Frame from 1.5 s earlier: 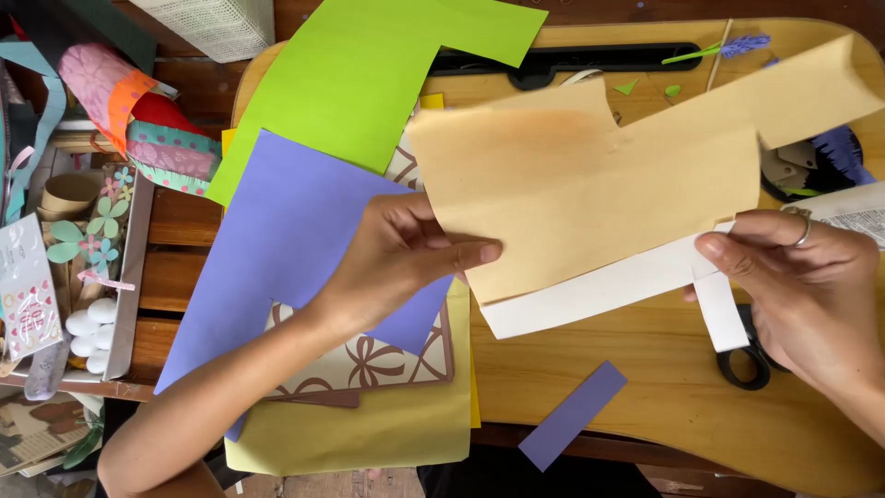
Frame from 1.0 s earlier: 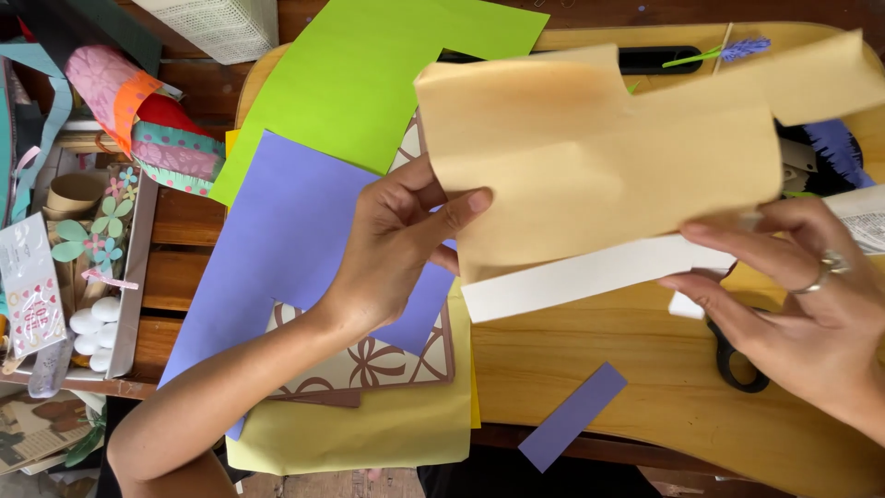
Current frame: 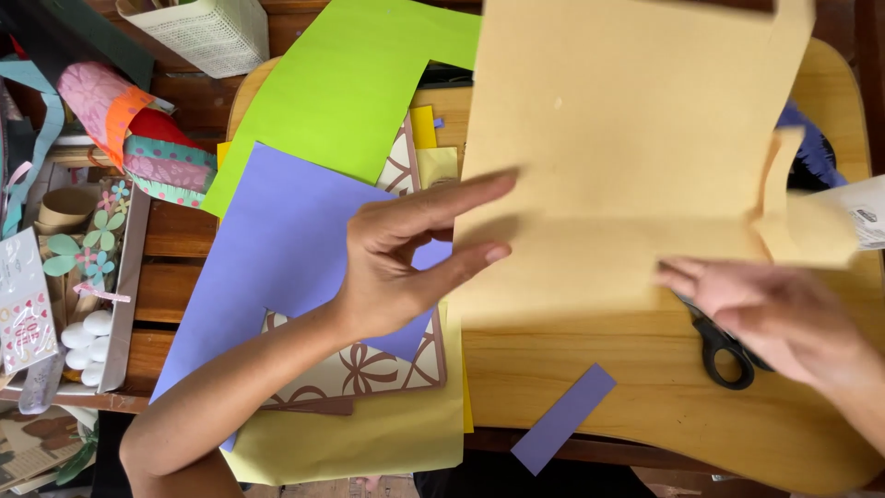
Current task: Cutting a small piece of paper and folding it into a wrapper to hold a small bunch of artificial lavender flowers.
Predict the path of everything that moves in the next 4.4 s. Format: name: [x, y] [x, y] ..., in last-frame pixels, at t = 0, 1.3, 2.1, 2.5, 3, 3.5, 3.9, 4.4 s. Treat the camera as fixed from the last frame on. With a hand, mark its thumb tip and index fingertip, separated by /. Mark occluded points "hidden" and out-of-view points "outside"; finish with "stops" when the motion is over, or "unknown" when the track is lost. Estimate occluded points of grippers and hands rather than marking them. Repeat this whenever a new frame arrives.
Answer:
large tan paper sheet: [629, 152] [595, 134] [546, 94] [565, 82] [600, 108] [594, 103] [593, 105] [582, 107]
black-handled scissors: [716, 340] [716, 340] [756, 311] [727, 325] [680, 331] [669, 320] [662, 312] [655, 318]
left hand: [502, 248]/[501, 182] [540, 261]/[523, 125] [509, 228]/[457, 89] [523, 237]/[472, 77] [526, 229]/[502, 100] [546, 279]/[516, 131] [548, 278]/[516, 138] [542, 281]/[510, 138]
right hand: [725, 318]/[739, 335] [747, 335]/[723, 287] [764, 366]/[750, 329] [742, 428]/[667, 349] [684, 431]/[621, 343] [672, 416]/[611, 338] [662, 405]/[620, 354] [637, 391]/[628, 377]

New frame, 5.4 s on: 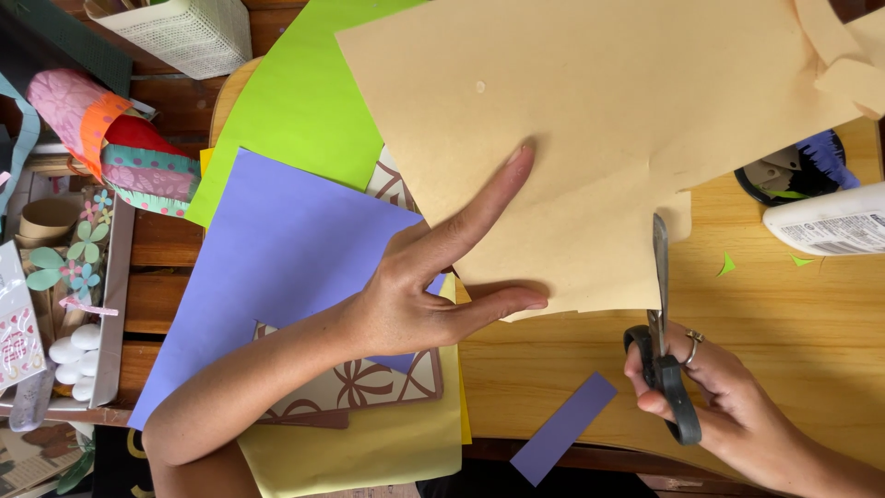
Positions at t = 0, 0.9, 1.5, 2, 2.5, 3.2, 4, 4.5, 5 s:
large tan paper sheet: [595, 125] [622, 166] [567, 148] [654, 223] [644, 241] [646, 267] [627, 276] [624, 251] [287, 185]
small tan paper rectangle: hidden hidden hidden hidden hidden hidden hidden [540, 381] [267, 308]
black-handled scissors: [661, 343] [681, 339] [664, 409] [758, 406] [720, 395] [687, 391] [669, 382] [659, 382] [688, 355]
left hand: [544, 306]/[513, 160] [568, 347]/[564, 212] [501, 247]/[508, 121] [522, 345]/[595, 224] [517, 344]/[594, 234] [527, 360]/[621, 264] [539, 347]/[608, 247] [511, 353]/[567, 245] [226, 310]/[199, 218]
right hand: [633, 393]/[630, 380] [643, 397]/[633, 357] [718, 487]/[644, 402] outside/[729, 455] [777, 472]/[708, 434] [741, 473]/[671, 417] [708, 455]/[649, 410] [694, 451]/[648, 390] unknown

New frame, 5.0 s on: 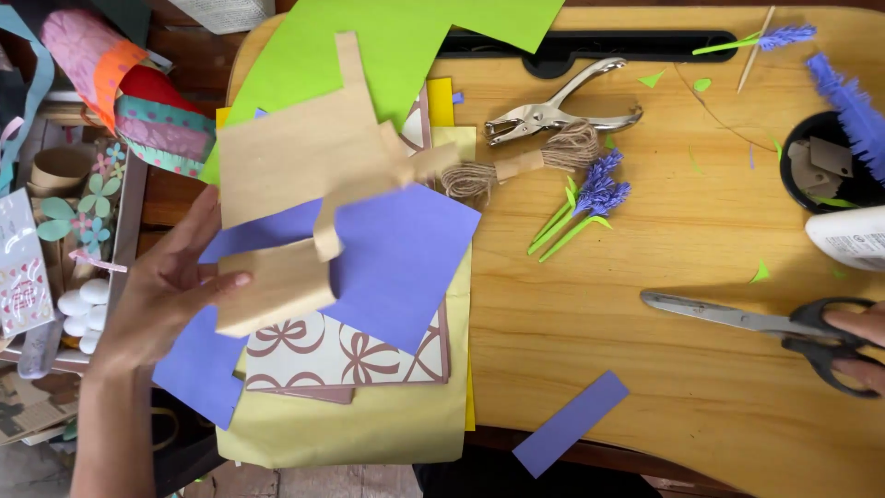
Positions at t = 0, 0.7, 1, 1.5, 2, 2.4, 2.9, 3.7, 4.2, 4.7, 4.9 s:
small tan paper rectangle: [277, 286] [604, 298] [624, 277] [587, 310] [599, 235] [628, 205] [698, 241] [730, 164] [745, 173] [718, 150] [715, 151]
black-handled scissors: [720, 377] [817, 325] [817, 325] [817, 325] [817, 325] [801, 337] [865, 346] outside [818, 395] [805, 384] [796, 375]
left hand: [235, 285]/[211, 188] [578, 301]/[597, 177] [565, 286]/[554, 290] [547, 304]/[513, 312] [599, 282]/[584, 147] [623, 257]/[647, 197] [691, 291]/[742, 261] [739, 244]/[793, 150] [752, 268]/[797, 161] [733, 246]/[766, 137] [724, 241]/[758, 139]

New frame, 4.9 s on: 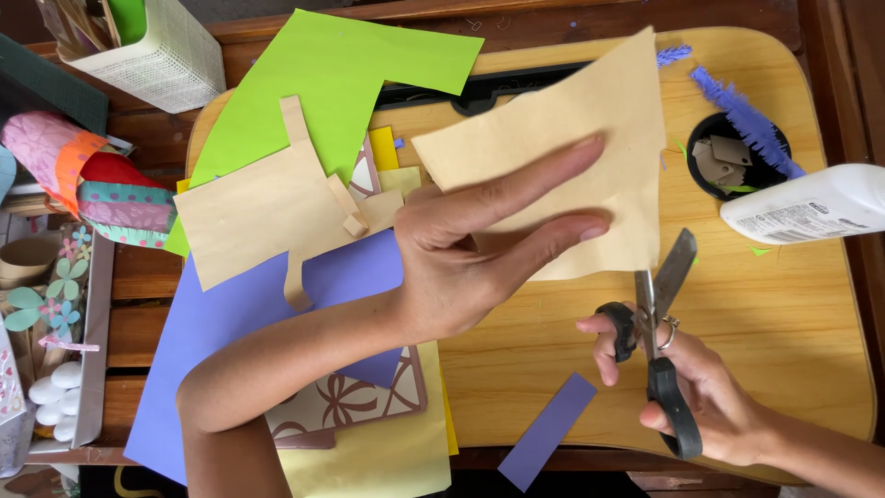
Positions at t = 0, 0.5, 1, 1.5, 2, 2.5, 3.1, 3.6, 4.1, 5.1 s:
small tan paper rectangle: [560, 166] [569, 175] [590, 189] [636, 203] [652, 200] [670, 211] [584, 255] [523, 321] [563, 277] [637, 217]
black-handled scissors: [653, 340] [651, 323] [658, 307] [687, 293] [707, 274] [727, 256] [741, 266] [703, 290] stops
left hand: [589, 237]/[584, 153] [596, 255]/[587, 175] [619, 264]/[609, 180] [650, 273]/[661, 189] [670, 262]/[686, 183] [683, 264]/[707, 192] [570, 298]/[624, 232] [509, 347]/[533, 278] [541, 306]/[530, 190] [589, 254]/[587, 214]
right hand: [651, 411]/[586, 325] [630, 390]/[592, 315] [628, 368]/[602, 307] [649, 353]/[638, 317] [659, 334]/[660, 321] [677, 327]/[671, 287] [722, 302]/[712, 249] [736, 327]/[741, 295] [624, 327]/[613, 312] [663, 308]/[647, 304]

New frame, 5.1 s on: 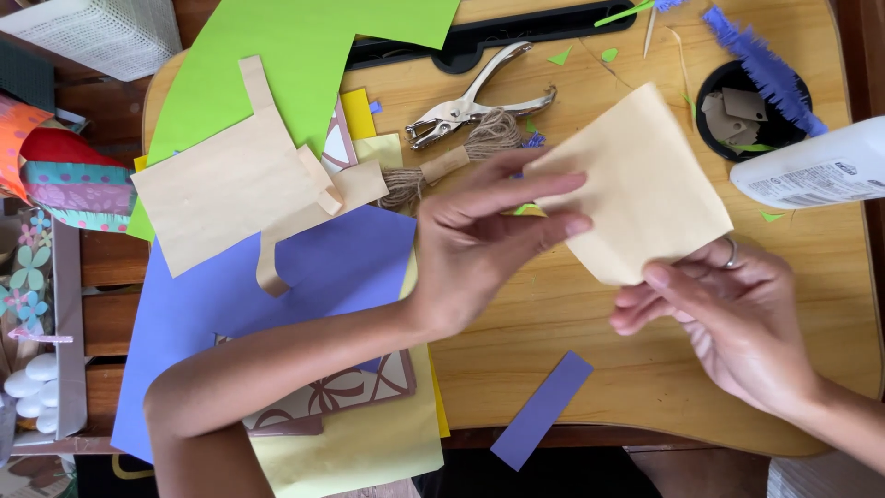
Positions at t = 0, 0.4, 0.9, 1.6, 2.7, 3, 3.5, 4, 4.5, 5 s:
small tan paper rectangle: [633, 187] [593, 196] [571, 202] [624, 165] [584, 116] [582, 121] [604, 150] [620, 189] [621, 213] [634, 244]
black-handled scissors: [699, 261] [699, 261] [743, 273] [806, 178] [654, 297] [647, 282] [649, 275] [660, 261] [684, 235] [802, 182]
left hand: [577, 232]/[575, 186] [568, 223]/[561, 114] [532, 191]/[553, 206] [601, 232]/[604, 179] [620, 207]/[581, 120] [617, 208]/[580, 124] [621, 221]/[599, 144] [629, 252]/[617, 187] [623, 262]/[629, 200] [567, 239]/[593, 241]
right hand: [661, 288]/[643, 283] [733, 312]/[741, 278] [767, 340]/[757, 295] [677, 260]/[714, 250] [636, 366]/[604, 293] [613, 345]/[600, 305] [614, 331]/[603, 290] [617, 322]/[612, 298] [637, 298]/[644, 295] [762, 275]/[710, 264]

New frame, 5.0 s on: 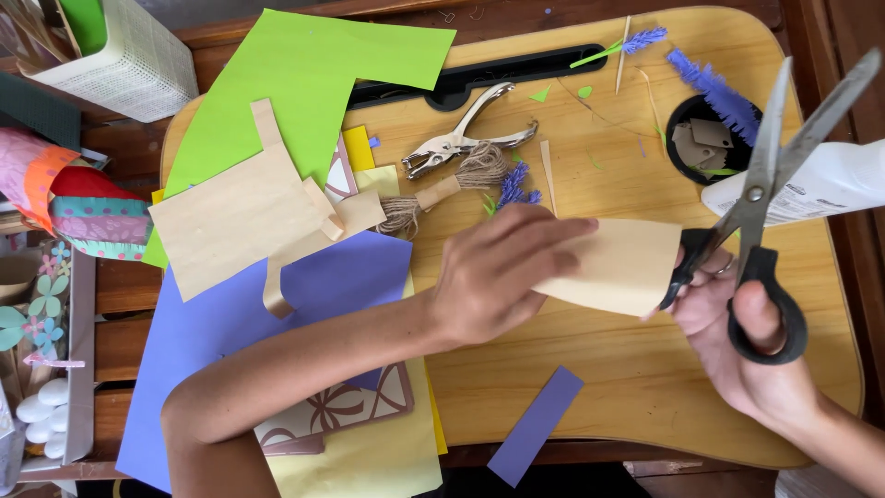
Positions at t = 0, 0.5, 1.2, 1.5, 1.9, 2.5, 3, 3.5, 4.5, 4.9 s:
small tan paper rectangle: [611, 266] [609, 253] [575, 260] [505, 253] [500, 278] [515, 331] [494, 333] [494, 313] [497, 295] [497, 295]
black-handled scissors: [754, 208] [770, 244] [738, 227] [715, 283] [694, 310] [657, 300] stops
bunch of artificial lavender: [513, 191] [513, 191] [513, 191] [513, 191] [513, 191] [513, 191] [513, 191] [513, 191] [514, 270] [499, 271]
purple paper strip: [535, 426] [535, 426] [535, 426] [535, 426] [535, 426] [535, 426] [522, 419] [527, 404] stops
left hand: [550, 262]/[572, 263] [524, 254]/[549, 250] [536, 280]/[514, 282] [474, 269]/[454, 287] [467, 293]/[468, 295] [486, 348]/[496, 314] [474, 351]/[479, 307] [457, 248]/[503, 246] [507, 316]/[506, 299] [485, 318]/[516, 300]
right hand: [726, 292]/[684, 283] [655, 291]/[683, 307] [661, 295]/[664, 252] [716, 340]/[724, 296] [729, 349]/[717, 316] [629, 379]/[587, 343] [544, 409]/[497, 373] [549, 372]/[509, 340] [561, 372]/[543, 347] [554, 366]/[538, 335]

